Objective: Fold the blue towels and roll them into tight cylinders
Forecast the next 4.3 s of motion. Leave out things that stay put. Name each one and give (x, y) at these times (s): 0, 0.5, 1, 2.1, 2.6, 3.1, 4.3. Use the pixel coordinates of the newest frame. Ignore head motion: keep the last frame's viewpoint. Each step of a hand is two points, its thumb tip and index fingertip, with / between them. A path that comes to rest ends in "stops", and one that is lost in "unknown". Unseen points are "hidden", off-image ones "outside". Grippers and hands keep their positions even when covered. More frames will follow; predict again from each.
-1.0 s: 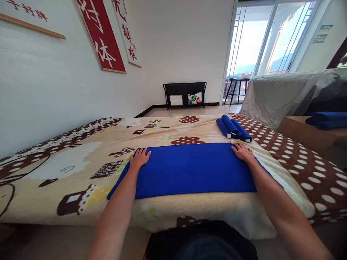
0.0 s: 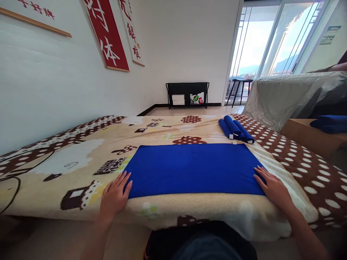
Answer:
left hand: (131, 183)/(132, 173) (118, 199)/(120, 185) (117, 198)/(126, 187) (142, 185)/(134, 183) (189, 178)/(191, 168) (158, 177)/(157, 167) (149, 160)/(148, 154)
right hand: (255, 178)/(254, 168) (276, 193)/(271, 181) (275, 198)/(271, 189) (204, 198)/(197, 192) (200, 186)/(195, 183) (236, 176)/(238, 166) (248, 160)/(249, 154)

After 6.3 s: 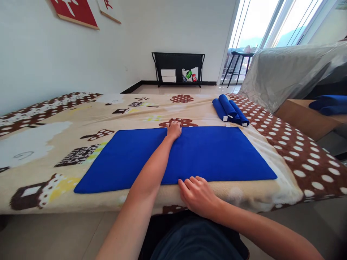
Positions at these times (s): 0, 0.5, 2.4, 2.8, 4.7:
blue towel: (177, 153) (177, 152) (170, 79) (173, 85) (169, 125)
left hand: (182, 128)/(182, 127) (181, 126)/(182, 125) outside (64, 4)/(60, 2) (30, 9)/(51, 21)
right hand: (183, 190)/(179, 183) (185, 187)/(180, 182) outside (259, 3)/(265, 1) (261, 26)/(253, 42)

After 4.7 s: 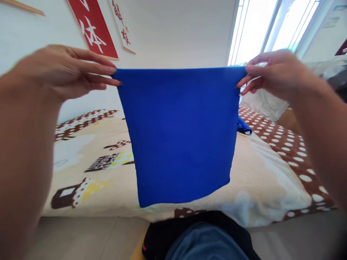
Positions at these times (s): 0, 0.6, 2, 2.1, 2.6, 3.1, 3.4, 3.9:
blue towel: (182, 134) (184, 118) (190, 157) stops
left hand: (108, 70)/(112, 72) (141, 119)/(138, 115) (162, 187)/(170, 184) (161, 186)/(169, 185) (172, 179)/(175, 179) (190, 171)/(193, 160) (190, 172)/(191, 160) (167, 182)/(168, 169)
right hand: (243, 68)/(241, 74) (233, 114)/(233, 114) (219, 184)/(213, 183) (220, 185)/(214, 185) (211, 178)/(210, 180) (194, 172)/(190, 161) (194, 172)/(192, 161) (214, 172)/(216, 160)

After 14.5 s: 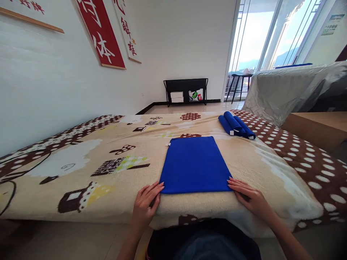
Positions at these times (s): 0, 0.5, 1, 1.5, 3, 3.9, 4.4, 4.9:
left hand: (158, 195)/(165, 187) (158, 195)/(165, 187) (158, 195)/(165, 187) (158, 195)/(165, 188) (158, 195)/(165, 188) (153, 197)/(164, 191) (166, 196)/(173, 192) (184, 198)/(187, 181)
right hand: (236, 193)/(226, 186) (236, 193)/(227, 186) (236, 193)/(227, 186) (236, 192)/(227, 186) (236, 192)/(227, 186) (241, 192)/(232, 186) (231, 191)/(226, 188) (214, 194)/(209, 178)

